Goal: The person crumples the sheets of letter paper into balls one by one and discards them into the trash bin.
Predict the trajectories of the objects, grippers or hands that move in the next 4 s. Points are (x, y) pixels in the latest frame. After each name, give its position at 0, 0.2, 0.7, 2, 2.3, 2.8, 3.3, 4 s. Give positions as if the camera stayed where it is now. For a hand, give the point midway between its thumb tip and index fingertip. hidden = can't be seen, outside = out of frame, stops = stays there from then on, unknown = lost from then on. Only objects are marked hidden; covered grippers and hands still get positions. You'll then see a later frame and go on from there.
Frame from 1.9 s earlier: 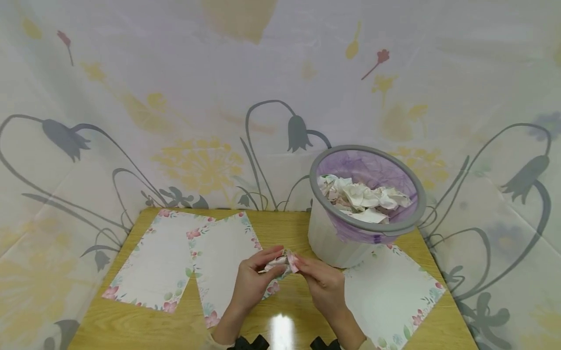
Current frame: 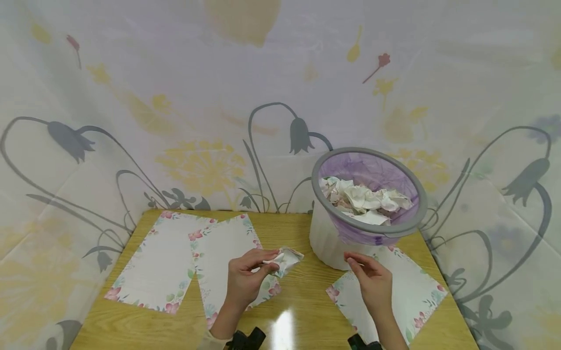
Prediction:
crumpled floral paper ball: (285, 261) (285, 260) (284, 261) (282, 245) (286, 223) (310, 194) (337, 176) (366, 158)
left hand: (280, 259) (280, 258) (278, 259) (277, 241) (280, 222) (303, 194) (331, 172) (362, 155)
right hand: (351, 257) (380, 252) (436, 219) (419, 201) stops

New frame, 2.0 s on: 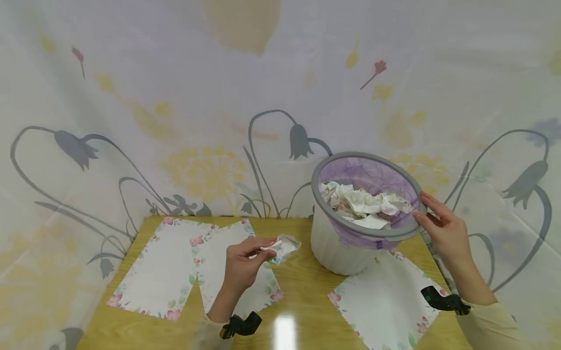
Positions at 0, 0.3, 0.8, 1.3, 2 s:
crumpled floral paper ball: (282, 249) (287, 227) (310, 199) (336, 180) (365, 162)
left hand: (277, 246) (281, 226) (303, 199) (330, 177) (360, 159)

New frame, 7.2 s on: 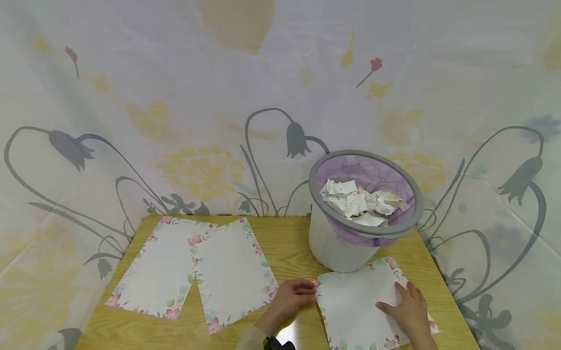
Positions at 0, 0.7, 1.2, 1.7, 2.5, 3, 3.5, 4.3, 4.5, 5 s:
floral letter paper sheet: (368, 309) (348, 310) (338, 310) (332, 313) (330, 297) (332, 295) (311, 300) (304, 296) stops
left hand: (319, 291) (318, 288) (310, 286) (309, 288) (304, 278) (308, 290) (310, 290) (309, 284) (305, 276) (309, 276)
right hand: (387, 292) (366, 298) (357, 298) (371, 291) (373, 279) (363, 282) (330, 284) (317, 286) (316, 288) (318, 293)

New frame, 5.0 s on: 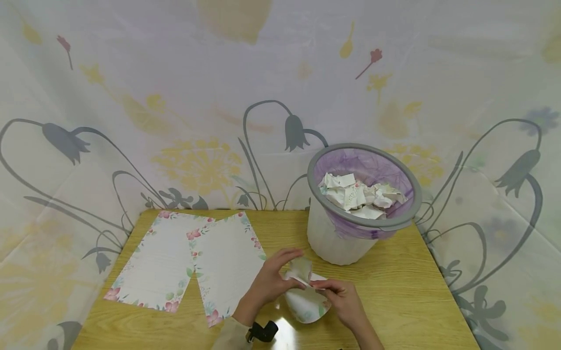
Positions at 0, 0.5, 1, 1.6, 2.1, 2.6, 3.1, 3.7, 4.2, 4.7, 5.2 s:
floral letter paper sheet: (304, 291) (310, 290) (312, 291) (305, 277) (306, 278) (303, 281) (306, 273) (306, 278) (303, 282) (300, 281) (296, 279)
left hand: (307, 269) (307, 277) (306, 276) (294, 262) (299, 267) (295, 260) (298, 261) (305, 271) (299, 268) (295, 263) (285, 264)
right hand: (317, 285) (319, 277) (318, 272) (303, 283) (316, 278) (303, 285) (314, 273) (320, 270) (318, 273) (318, 275) (313, 275)

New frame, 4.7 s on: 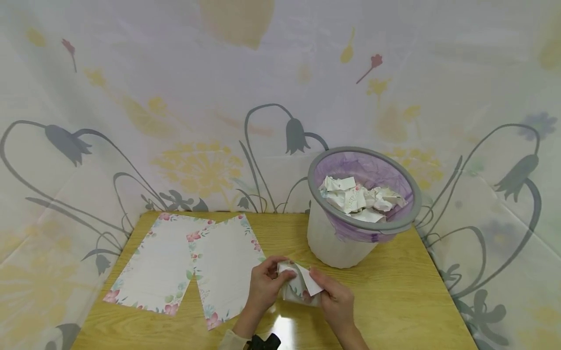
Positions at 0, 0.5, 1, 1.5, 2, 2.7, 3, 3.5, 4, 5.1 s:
floral letter paper sheet: (300, 284) (296, 282) (296, 278) (298, 279) (299, 277) (306, 271) (309, 269) (305, 272) (305, 274) (296, 274)
left hand: (295, 265) (285, 266) (279, 265) (283, 262) (290, 265) (307, 272) (309, 274) (294, 260) (294, 264) (293, 270)
right hand: (318, 278) (313, 277) (315, 284) (312, 282) (310, 271) (312, 264) (314, 264) (314, 268) (312, 270) (308, 267)

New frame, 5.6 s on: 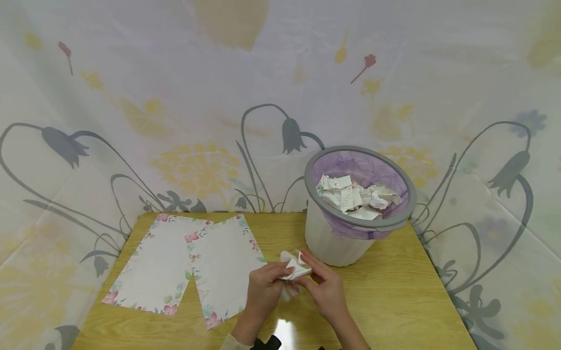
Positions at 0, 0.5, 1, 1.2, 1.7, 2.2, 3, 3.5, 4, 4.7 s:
floral letter paper sheet: (295, 271) (299, 275) (300, 278) (300, 281) (297, 275) (296, 279) (296, 274) (299, 271) (296, 276) (303, 270)
right hand: (300, 265) (304, 268) (305, 268) (306, 268) (310, 268) (310, 274) (306, 278) (306, 268) (307, 276) (314, 262)

